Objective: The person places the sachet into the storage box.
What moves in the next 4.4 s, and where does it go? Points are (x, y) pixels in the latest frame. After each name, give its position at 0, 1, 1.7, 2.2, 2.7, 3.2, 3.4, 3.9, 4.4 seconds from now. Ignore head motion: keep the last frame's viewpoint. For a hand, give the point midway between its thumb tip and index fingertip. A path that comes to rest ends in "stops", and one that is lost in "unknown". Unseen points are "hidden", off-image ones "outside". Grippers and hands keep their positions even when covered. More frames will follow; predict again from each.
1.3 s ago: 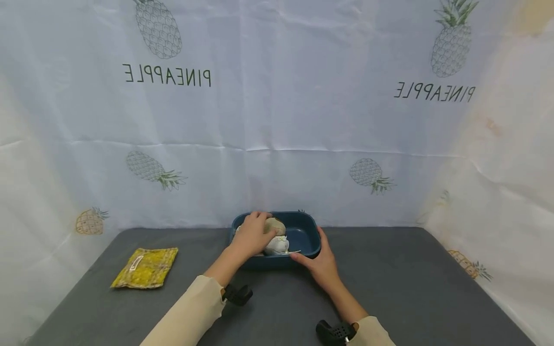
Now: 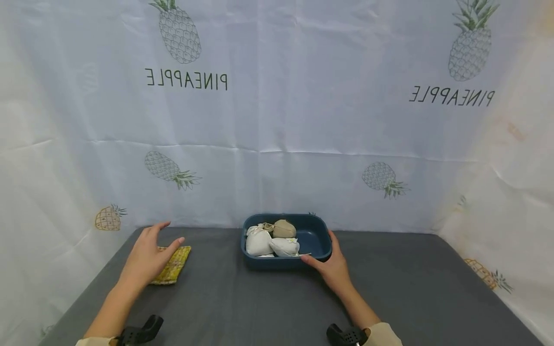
yellow patterned sachet: (170, 266) (171, 262) (171, 263) (172, 262) (188, 244) (225, 226) (241, 218) (280, 222) (308, 232)
left hand: (173, 232) (176, 255) (174, 256) (176, 254) (193, 233) (233, 216) (247, 211) (285, 214) (313, 224)

